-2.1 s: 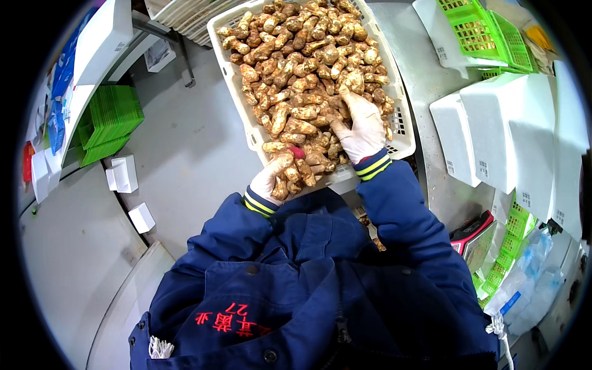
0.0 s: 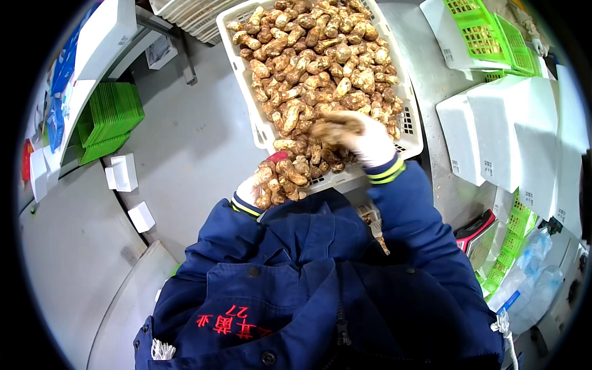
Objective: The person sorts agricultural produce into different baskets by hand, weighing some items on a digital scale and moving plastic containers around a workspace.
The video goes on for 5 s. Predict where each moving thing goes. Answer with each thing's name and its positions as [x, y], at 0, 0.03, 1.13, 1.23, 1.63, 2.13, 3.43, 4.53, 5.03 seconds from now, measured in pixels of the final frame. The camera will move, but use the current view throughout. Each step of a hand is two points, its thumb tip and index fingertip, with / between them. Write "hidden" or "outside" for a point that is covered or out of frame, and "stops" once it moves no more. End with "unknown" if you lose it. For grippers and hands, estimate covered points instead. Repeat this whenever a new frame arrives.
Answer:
large handful of brown mushrooms: [280, 182] [279, 183] [372, 172] [401, 186] [479, 249] [487, 251] [333, 106] [329, 106] [328, 107]
small handful of brown mushrooms: hidden hidden [416, 161] [440, 178] [483, 262] [490, 254] hidden hidden hidden
left hand: [266, 165]/[288, 151] [266, 166]/[289, 151] [367, 146]/[387, 137] [404, 161]/[416, 152] [492, 235]/[490, 238] [492, 238]/[490, 240] [313, 74]/[340, 72] [312, 78]/[336, 77] [320, 86]/[332, 81]
right hand: [333, 136]/[326, 112] [345, 136]/[334, 108] [412, 166]/[412, 129] [437, 186]/[440, 154] [481, 264]/[490, 249] [488, 258]/[497, 254] [351, 98]/[372, 50] [379, 75]/[380, 50] [391, 69]/[393, 47]

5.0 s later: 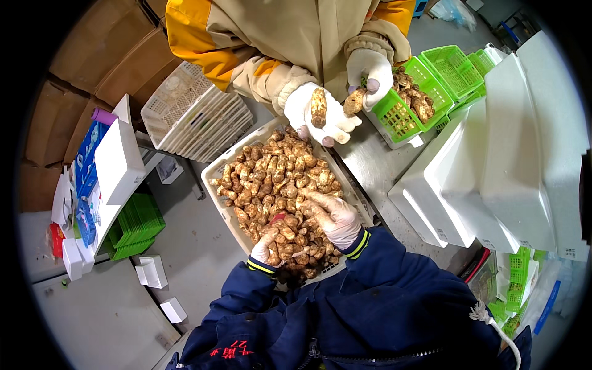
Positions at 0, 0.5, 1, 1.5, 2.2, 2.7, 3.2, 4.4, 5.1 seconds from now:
plump brown mushroom: [354, 102] [354, 102] [350, 133] [344, 169] [314, 197] [314, 203] [316, 202] [310, 207] [306, 203]
left hand: [275, 231]/[289, 216] [297, 237]/[293, 218] [300, 226]/[296, 209] [325, 207]/[301, 166] [307, 208]/[306, 185] [307, 212]/[309, 190] [308, 208]/[311, 194] [302, 215]/[303, 192] [301, 204]/[300, 187]
right hand: [315, 207]/[311, 191] [350, 180]/[345, 165] [370, 128]/[360, 102] [350, 185]/[358, 151] [318, 210]/[321, 176] [316, 215]/[317, 188] [317, 214]/[316, 187] [314, 218]/[314, 195] [309, 213]/[309, 188]

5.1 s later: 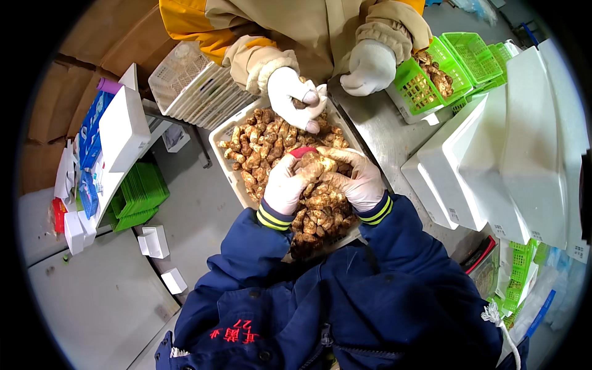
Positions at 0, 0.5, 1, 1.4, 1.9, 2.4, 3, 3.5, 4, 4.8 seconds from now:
plump brown mushroom: [319, 166] [330, 161] [330, 164] [334, 164] [328, 167] [329, 168] [321, 175] [288, 182] [258, 176] [264, 188]
slender pale mushroom: [345, 72] [345, 72] [345, 72] [345, 72] [345, 72] [345, 72] [345, 72] [296, 93] [269, 158] [289, 196]
left hand: [315, 167]/[314, 149] [312, 162]/[323, 153] [312, 170]/[318, 164] [318, 168]/[328, 167] [308, 162]/[322, 161] [312, 161]/[325, 156] [306, 168]/[325, 172] [282, 182]/[283, 169] [263, 170]/[266, 160] [280, 180]/[282, 172]
right hand: [323, 177]/[324, 150] [328, 173]/[328, 143] [330, 172]/[332, 148] [347, 163]/[332, 154] [347, 161]/[331, 162] [343, 162]/[330, 162] [325, 177]/[322, 161] [292, 106]/[315, 61] [301, 153]/[287, 97] [301, 191]/[300, 145]

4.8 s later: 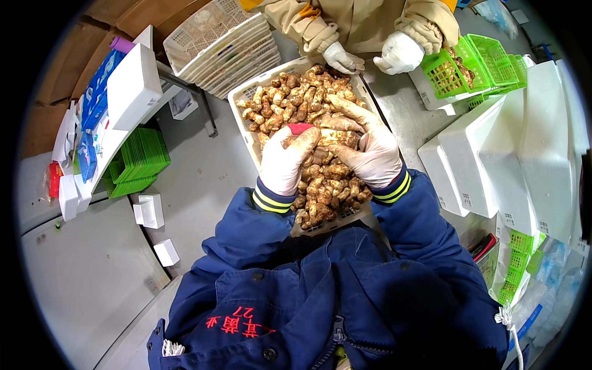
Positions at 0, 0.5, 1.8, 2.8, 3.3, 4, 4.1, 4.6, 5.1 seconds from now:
plump brown mushroom: [292, 142] [295, 156] hidden hidden [364, 293] [341, 267] [342, 267] [346, 267] [354, 263]
slender pale mushroom: [337, 140] [331, 150] [342, 214] [389, 294] [370, 302] [341, 272] [342, 271] [345, 271] [354, 268]
left hand: [312, 135]/[314, 128] [316, 155]/[310, 130] [338, 184]/[354, 182] [385, 271]/[384, 277] [374, 288]/[371, 289] [346, 265]/[343, 266] [347, 264]/[344, 266] [352, 263]/[346, 267] [360, 260]/[355, 263]
right hand: [334, 149]/[340, 100] [339, 155]/[339, 117] [359, 205]/[362, 192] [381, 293]/[390, 286] [366, 304]/[360, 304] [360, 274]/[358, 278] [360, 273]/[358, 277] [366, 287]/[365, 287] [373, 288]/[372, 289]

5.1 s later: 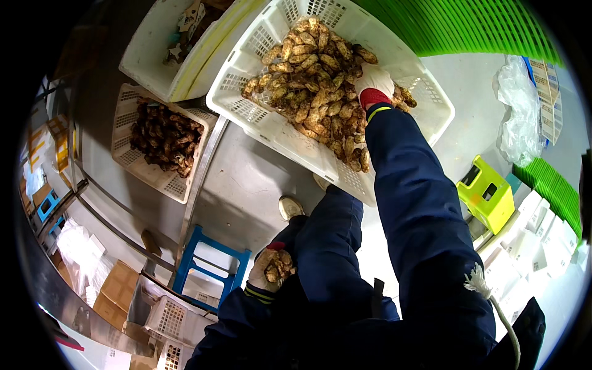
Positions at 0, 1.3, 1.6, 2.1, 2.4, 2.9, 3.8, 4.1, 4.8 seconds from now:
plump brown mushroom: [275, 271] outside outside outside outside outside outside outside outside
slender pale mushroom: [285, 265] outside hidden hidden hidden outside outside outside outside
left hand: [266, 252]/[281, 248] outside outside outside outside outside outside outside outside

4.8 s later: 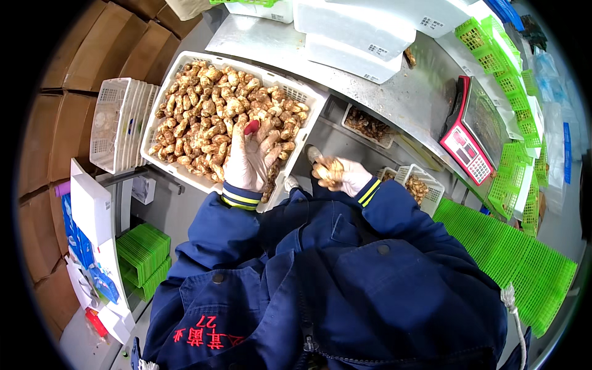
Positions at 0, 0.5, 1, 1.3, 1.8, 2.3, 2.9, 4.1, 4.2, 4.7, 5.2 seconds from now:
few brown mushrooms: hidden hidden hidden hidden [341, 146] [439, 172] [460, 182] [332, 186] [310, 189] [271, 204] [329, 176]
green plastic basket: hidden hidden hidden hidden hidden [568, 287] hidden [498, 117] stops
left hand: [235, 128]/[261, 122] [256, 157]/[271, 154] [248, 177]/[259, 170] [225, 170]/[236, 160] [355, 129]/[347, 132] [448, 160]/[444, 163] [470, 170]/[467, 176] [333, 159]/[331, 168] [309, 161]/[310, 170] [261, 175]/[268, 184] [326, 148]/[328, 157]
right hand: [331, 172]/[321, 161] [334, 145]/[327, 146] [227, 137]/[213, 126] [223, 140]/[219, 131] [486, 174]/[481, 175] [562, 299]/[563, 301] unknown

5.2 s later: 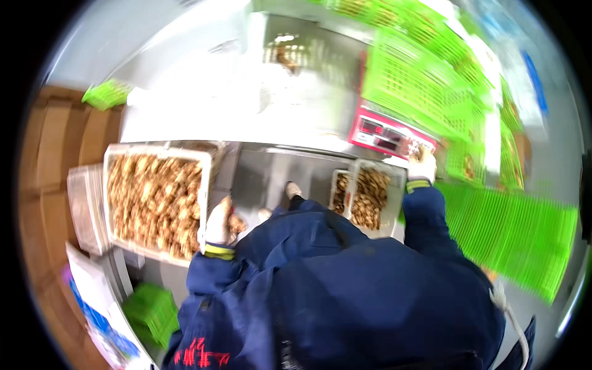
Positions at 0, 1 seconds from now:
few brown mushrooms: [235, 224] [194, 263]
left hand: [225, 200]/[231, 206] [182, 249]/[190, 249]
right hand: [409, 154]/[416, 148] [191, 179]/[193, 179]

